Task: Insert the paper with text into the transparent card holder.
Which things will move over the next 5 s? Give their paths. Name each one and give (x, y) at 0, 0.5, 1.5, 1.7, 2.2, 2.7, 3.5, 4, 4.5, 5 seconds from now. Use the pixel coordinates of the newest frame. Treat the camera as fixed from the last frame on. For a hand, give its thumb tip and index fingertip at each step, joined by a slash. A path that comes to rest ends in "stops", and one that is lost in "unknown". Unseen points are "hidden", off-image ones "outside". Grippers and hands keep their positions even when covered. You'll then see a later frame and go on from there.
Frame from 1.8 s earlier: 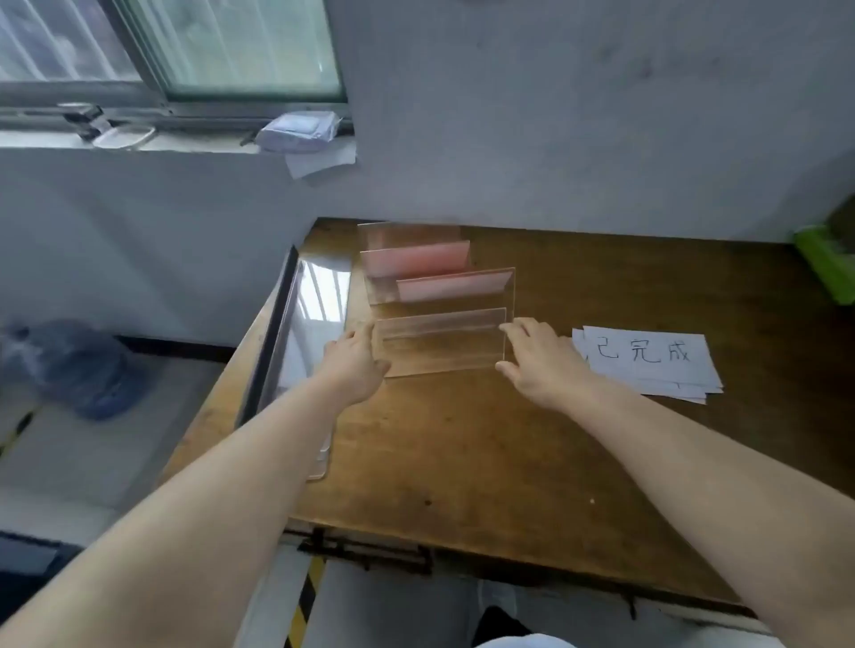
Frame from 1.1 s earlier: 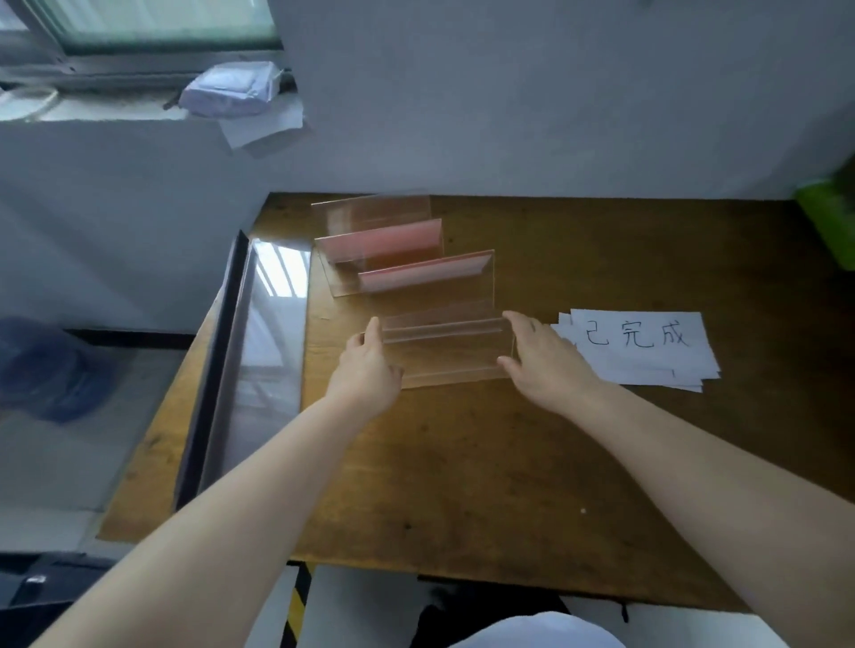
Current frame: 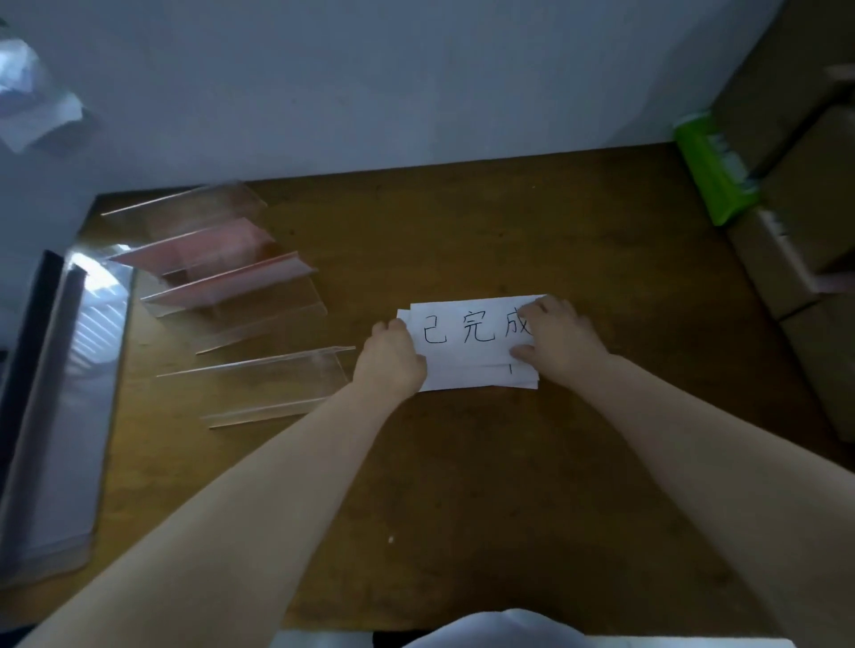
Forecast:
clear acrylic card holder: (267, 386) (267, 386) (271, 386) (271, 385) (272, 387) (273, 387) (272, 386) (271, 387) (264, 390) (288, 387)
white paper reading 已完成: (481, 334) (481, 333) (417, 370) (414, 374) (411, 374) (431, 365) (421, 376) (394, 374) (366, 373) (285, 390)
left hand: (415, 356)/(399, 333) (422, 350)/(409, 323) (194, 376)/(213, 354) (188, 379)/(207, 347) (191, 384)/(205, 348) (190, 382)/(204, 346) (194, 384)/(207, 347) (188, 382)/(205, 346) (193, 405)/(179, 341) (190, 416)/(173, 354)
right hand: (514, 346)/(523, 309) (502, 341)/(494, 287) (455, 346)/(440, 328) (450, 349)/(435, 332) (445, 343)/(429, 330) (465, 334)/(452, 321) (456, 345)/(437, 327) (430, 346)/(404, 332) (408, 379)/(423, 312) (360, 403)/(364, 330)

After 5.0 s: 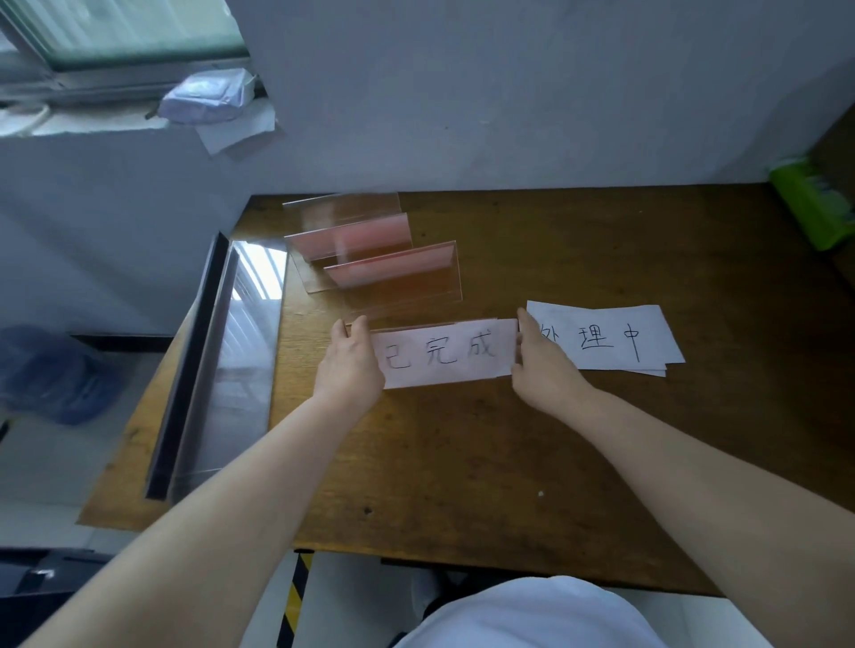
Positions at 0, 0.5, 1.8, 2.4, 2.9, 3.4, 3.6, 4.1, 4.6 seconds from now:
clear acrylic card holder: (444, 353) (506, 304) (573, 250) stops
pink-tinted acrylic card holder: (395, 278) (395, 278) (405, 277) (433, 333) (425, 335) stops
white paper reading 已完成: (445, 353) (504, 304) (572, 252) stops
white paper reading 处理中: (601, 335) (601, 335) (601, 335) (601, 335) (595, 338) (590, 342) (589, 343) (593, 357) (598, 354)
left hand: (368, 364)/(357, 312) (428, 307)/(437, 260) (365, 280)/(354, 229) (375, 336)/(379, 296) (533, 333)/(546, 311) (561, 357)/(548, 310) (562, 360)/(549, 303) (574, 375)/(558, 314) (579, 340)/(582, 297)
right hand: (517, 367)/(522, 306) (562, 318)/(596, 259) (476, 291)/(464, 231) (488, 335)/(489, 281) (628, 359)/(618, 325) (651, 363)/(635, 337) (641, 365)/(639, 336) (637, 375)/(652, 308) (645, 328)/(638, 323)

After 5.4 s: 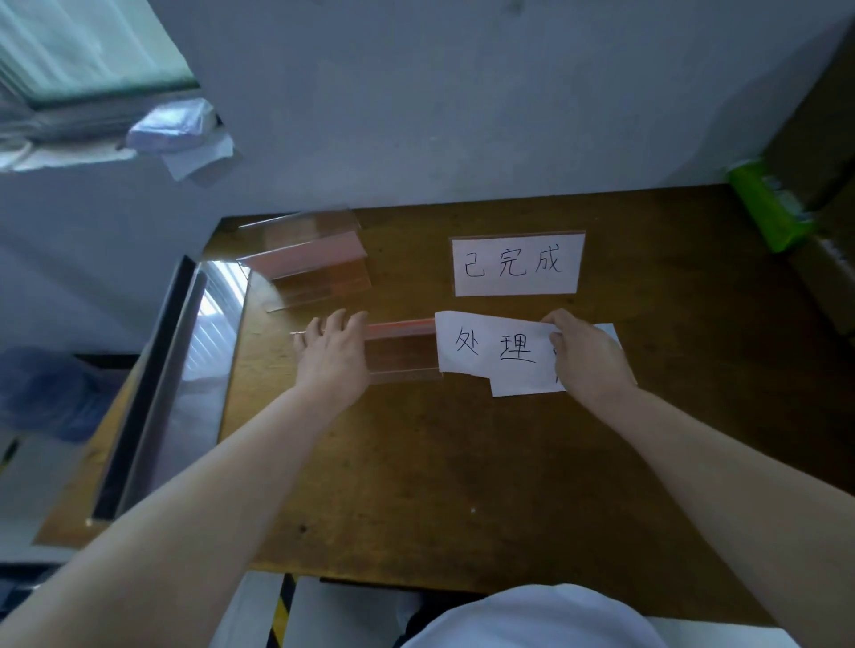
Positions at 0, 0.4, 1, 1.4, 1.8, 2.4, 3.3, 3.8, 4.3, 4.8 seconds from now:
pink-tinted acrylic card holder: (374, 353) (374, 352) (375, 353) (374, 353) (375, 354) (376, 355) (360, 356) (385, 353) (396, 338) (477, 292)
white paper reading 处理中: (513, 347) (515, 349) (527, 339) (518, 353) (518, 357) (499, 350) (450, 344) (398, 352) (406, 340) (478, 311)
left hand: (350, 353)/(358, 304) (357, 359)/(361, 310) (359, 360)/(362, 310) (356, 364)/(361, 313) (359, 364)/(362, 313) (356, 366)/(361, 312) (313, 377)/(309, 311) (306, 379)/(294, 316) (330, 358)/(322, 298) (413, 316)/(406, 256)
right hand: (561, 330)/(546, 324) (567, 342)/(547, 327) (578, 340)/(563, 321) (574, 345)/(556, 329) (569, 358)/(553, 331) (545, 341)/(527, 322) (482, 352)/(483, 296) (446, 367)/(452, 300) (441, 358)/(460, 289) (522, 313)/(540, 260)

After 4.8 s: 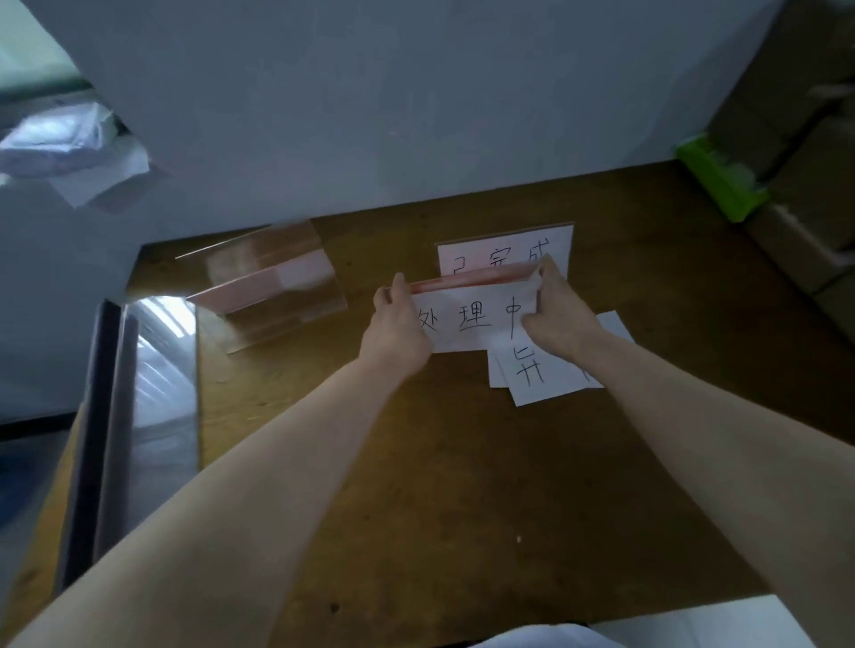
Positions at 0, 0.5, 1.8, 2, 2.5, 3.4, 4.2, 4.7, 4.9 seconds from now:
pink-tinted acrylic card holder: (473, 299) (488, 270) (346, 382) (352, 380) (353, 375) (351, 383) stops
white paper reading 处理中: (472, 317) (488, 304) (425, 344) (430, 341) (431, 337) (509, 346) (497, 351) (501, 362) (501, 363)
left hand: (415, 337)/(395, 271) (434, 312)/(417, 247) (375, 370)/(372, 319) (394, 355)/(384, 317) (394, 346)/(380, 316) (371, 369)/(359, 335) (360, 372)/(346, 332) (366, 371)/(349, 330) (398, 359)/(401, 308)
right hand: (530, 317)/(538, 259) (538, 296)/(540, 232) (471, 348)/(458, 318) (451, 338)/(433, 301) (453, 338)/(456, 305) (579, 333)/(584, 314) (563, 336)/(564, 325) (562, 343)/(563, 330) (562, 342)/(560, 333)

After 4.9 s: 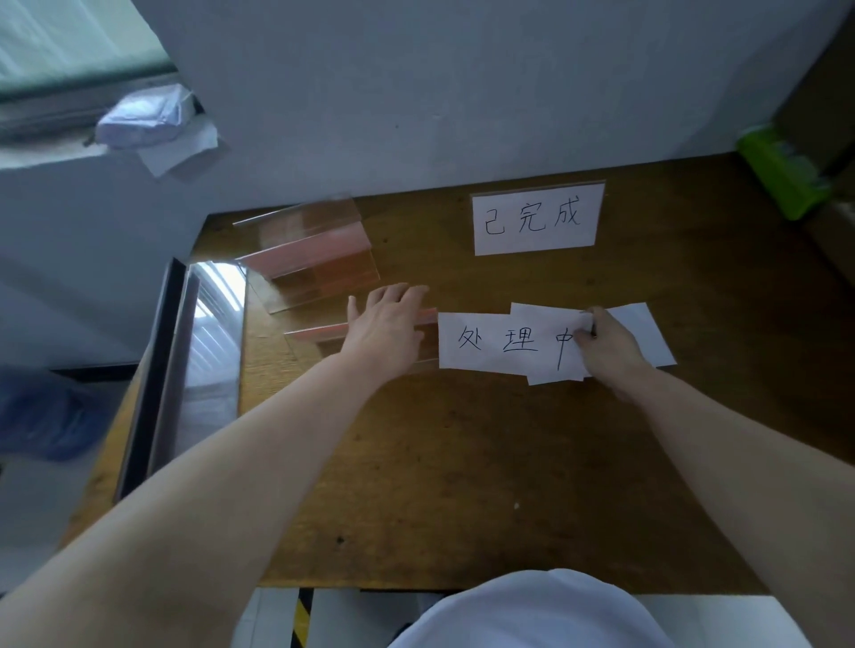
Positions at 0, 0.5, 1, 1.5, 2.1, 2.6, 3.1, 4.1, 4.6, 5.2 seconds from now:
pink-tinted acrylic card holder: (369, 346) (367, 347) (372, 346) (370, 347) (366, 348) (371, 349) (372, 349) (483, 267) stops
white paper reading 处理中: (518, 343) (514, 335) (516, 339) (490, 337) (440, 340) (412, 342) (377, 350) (491, 268) stops
left hand: (416, 326)/(423, 279) (444, 328)/(452, 294) (379, 328)/(383, 278) (371, 331)/(374, 284) (327, 357)/(328, 304) (324, 369)/(288, 311) (304, 377)/(286, 320) (424, 283)/(405, 226) (274, 281)/(244, 239) (267, 280)/(249, 251)
right hand: (580, 326)/(581, 318) (555, 328)/(553, 297) (549, 303)/(533, 302) (523, 309)/(499, 302) (490, 313)/(472, 288) (464, 333)/(474, 282) (448, 358)/(447, 284) (533, 277)/(553, 208) (368, 267)/(357, 206) (355, 279)/(352, 233)

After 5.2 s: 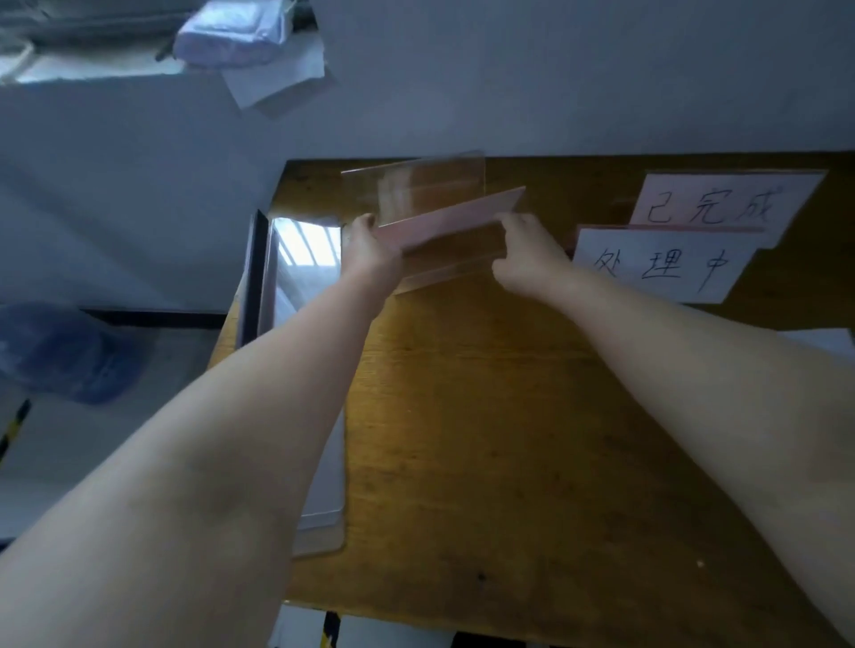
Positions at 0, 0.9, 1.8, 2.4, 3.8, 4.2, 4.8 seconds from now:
pink-tinted acrylic card holder: (445, 242) (494, 382) (568, 388) (568, 388) (507, 379) (504, 376) (508, 372)
white paper reading 异常: (815, 342) (815, 342) (799, 376) (818, 405) (671, 358) (622, 348) (572, 357)
left hand: (390, 252)/(367, 214) (428, 398)/(435, 337) (743, 388)/(704, 319) (749, 368)/(729, 369) (485, 372)/(508, 323) (484, 369)/(508, 320) (487, 373)/(475, 323)
right hand: (500, 263)/(499, 205) (677, 400)/(654, 375) outside/(809, 416) (841, 392)/(822, 330) (688, 324)/(659, 310) (626, 315)/(600, 307) (606, 315)/(592, 305)

